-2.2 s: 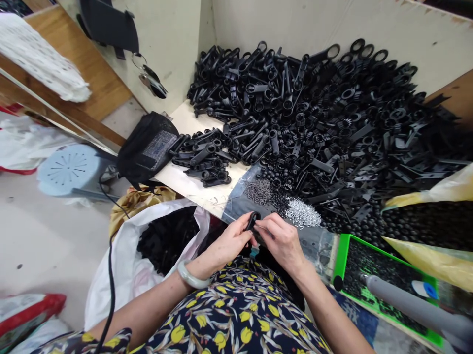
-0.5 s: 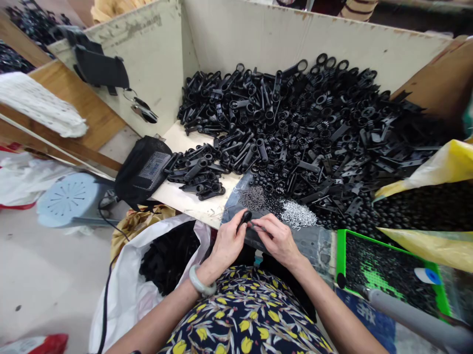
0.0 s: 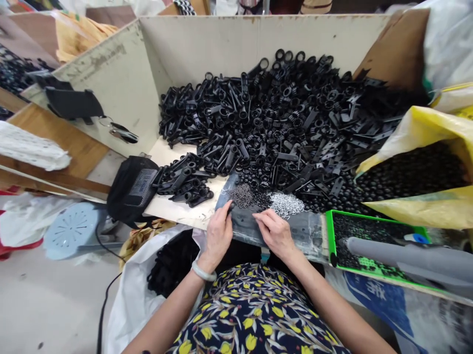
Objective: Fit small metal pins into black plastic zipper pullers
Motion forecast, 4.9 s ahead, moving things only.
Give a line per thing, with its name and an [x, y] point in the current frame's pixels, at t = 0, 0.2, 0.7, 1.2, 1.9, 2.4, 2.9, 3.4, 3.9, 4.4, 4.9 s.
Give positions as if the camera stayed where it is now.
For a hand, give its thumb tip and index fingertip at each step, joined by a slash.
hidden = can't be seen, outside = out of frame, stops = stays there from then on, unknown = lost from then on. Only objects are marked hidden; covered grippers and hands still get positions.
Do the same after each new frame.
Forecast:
black plastic ring-ended puller: [230, 208] [227, 214] [232, 218] [211, 223] [223, 221] [225, 220] [231, 219] [236, 222] [243, 222] stops
small metal-tipped pick tool: [256, 216] [256, 217] [245, 218] [246, 217] [243, 217] [244, 219] [250, 220] [256, 224] [262, 223] [258, 227] [254, 231]
left hand: [229, 215]/[233, 200] [232, 215]/[233, 209] [234, 219]/[236, 218] [225, 218]/[224, 220] [235, 216]/[235, 224] [238, 216]/[238, 223] [244, 217]/[241, 225] [250, 220]/[247, 230] [254, 222]/[253, 226] [252, 237]/[251, 231] [248, 240]/[248, 232]
right hand: [260, 220]/[252, 216] [258, 220]/[252, 218] [245, 219]/[244, 220] [245, 219]/[242, 217] [242, 217]/[239, 218] [244, 218]/[240, 218] [248, 221]/[245, 219] [253, 225]/[250, 223] [258, 222]/[256, 220] [254, 227]/[252, 225] [254, 229]/[251, 231]

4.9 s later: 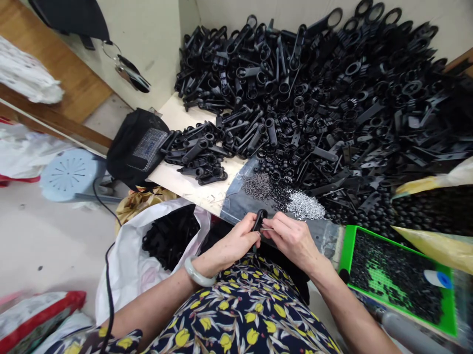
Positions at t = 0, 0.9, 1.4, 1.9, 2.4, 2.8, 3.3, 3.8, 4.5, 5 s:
black plastic ring-ended puller: [259, 221] [251, 219] [252, 216] [251, 218] [230, 187] [183, 135] hidden hidden hidden hidden
black plastic ring-ended puller: hidden hidden hidden hidden hidden [261, 124] [275, 152] [256, 216] [244, 207] [260, 199]
small metal-tipped pick tool: [268, 229] [273, 225] [262, 227] [258, 228] [278, 191] hidden hidden hidden [271, 198] [289, 215]
left hand: [261, 239]/[262, 230] [258, 224]/[258, 223] [257, 222]/[257, 221] [256, 223]/[256, 224] [229, 191]/[229, 183] [187, 140]/[190, 137] [182, 151]/[178, 130] [249, 219]/[253, 187] [257, 213]/[253, 208] [262, 204]/[264, 208]
right hand: [268, 227]/[263, 228] [275, 231]/[264, 219] [268, 232]/[258, 223] [267, 234]/[255, 224] [280, 198]/[275, 185] [259, 126]/[263, 122] [279, 156]/[280, 149] [261, 226]/[255, 210] [271, 198]/[270, 200] [287, 215]/[284, 218]

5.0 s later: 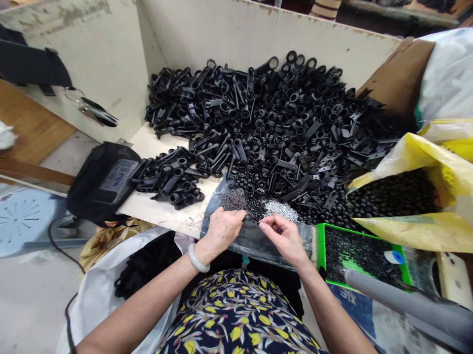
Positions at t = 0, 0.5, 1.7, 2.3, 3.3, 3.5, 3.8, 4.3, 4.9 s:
black plastic ring-ended puller: [238, 213] [243, 216] [222, 224] [221, 226] [230, 232] [230, 234] [231, 232] [230, 233] [230, 236]
small metal-tipped pick tool: [264, 224] [268, 227] [244, 222] [244, 225] [246, 235] [244, 235] [241, 236] [237, 238] [236, 244]
left hand: [240, 218]/[243, 221] [244, 221]/[247, 220] [238, 219]/[233, 226] [238, 222]/[232, 231] [240, 243]/[239, 235] [239, 242]/[240, 236] [237, 244]/[238, 235] [234, 246]/[236, 237] [232, 249]/[235, 242]
right hand: [262, 225]/[261, 228] [264, 225]/[263, 227] [241, 221]/[238, 223] [241, 227]/[237, 223] [241, 236]/[236, 231] [240, 235]/[234, 230] [238, 236]/[234, 236] [238, 237]/[234, 239] [238, 243]/[234, 242]

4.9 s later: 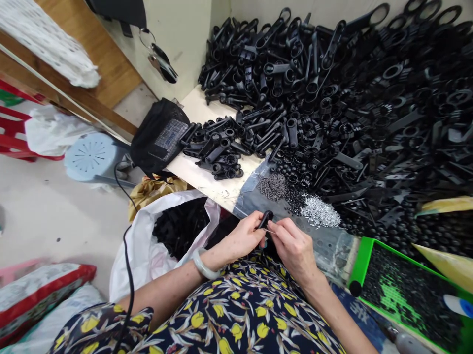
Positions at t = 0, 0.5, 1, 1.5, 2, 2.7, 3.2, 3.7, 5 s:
small metal-tipped pick tool: [270, 230] [275, 229] [288, 222] [272, 226] [269, 227] [268, 228] [267, 227] [289, 233] hidden
left hand: [265, 233]/[270, 228] [272, 225]/[270, 228] [269, 220]/[271, 219] [272, 220]/[271, 219] [270, 220]/[268, 222] [270, 221]/[268, 220] [266, 220]/[265, 219] [266, 219]/[262, 217] [269, 153]/[276, 151]
right hand: [273, 230]/[268, 227] [276, 233]/[266, 226] [286, 230]/[279, 213] [281, 232]/[270, 222] [277, 233]/[268, 223] [275, 235]/[267, 229] [274, 236]/[268, 226] [294, 240]/[283, 227] [283, 134]/[287, 146]

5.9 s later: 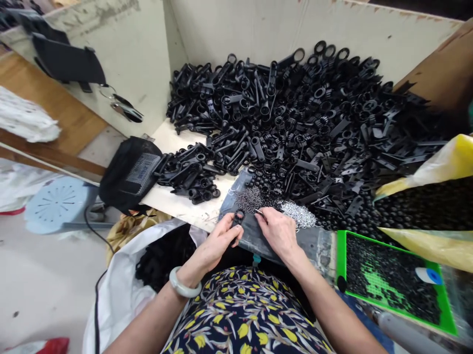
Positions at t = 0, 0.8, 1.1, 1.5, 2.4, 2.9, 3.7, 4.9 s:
black plastic ring-ended puller: [237, 219] [253, 229] [240, 222] [237, 222] [238, 224] [242, 223] [243, 233] [241, 224]
small metal-tipped pick tool: [258, 211] [270, 236] [267, 218] [259, 223] [257, 226] [261, 228] [258, 231] [253, 229]
left hand: [246, 225]/[244, 220] [267, 233]/[261, 242] [256, 226]/[252, 230] [252, 224]/[250, 229] [252, 226]/[250, 231] [256, 224]/[253, 231] [256, 234]/[256, 237] [246, 225]/[247, 235]
right hand: [258, 214]/[258, 215] [267, 237]/[262, 237] [268, 220]/[265, 219] [260, 224]/[257, 224] [254, 225]/[253, 227] [259, 230]/[255, 225] [254, 231]/[250, 225] [259, 236]/[247, 225]

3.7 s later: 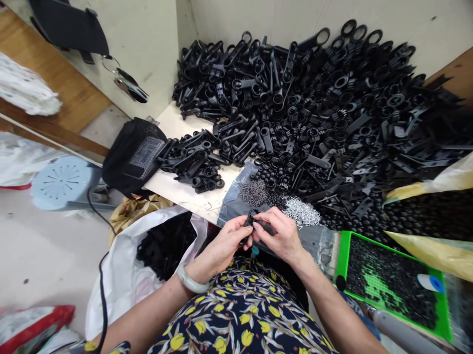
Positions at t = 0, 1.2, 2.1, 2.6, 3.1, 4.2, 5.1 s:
black plastic ring-ended puller: [248, 225] [245, 216] [245, 217] [244, 219] [220, 209] hidden hidden
black plastic ring-ended puller: hidden hidden hidden hidden hidden [260, 200] [244, 214]
small metal-tipped pick tool: [262, 225] [257, 222] [252, 225] [252, 225] [283, 229] hidden [268, 213]
left hand: [260, 228]/[260, 231] [250, 218]/[251, 228] [251, 219]/[252, 223] [253, 221]/[251, 224] [218, 205]/[219, 198] [255, 199]/[258, 194] [248, 217]/[248, 211]
right hand: [258, 224]/[254, 218] [263, 230]/[252, 218] [262, 231]/[253, 221] [260, 234]/[253, 226] [288, 237]/[277, 223] [264, 208]/[265, 208] [269, 214]/[268, 215]

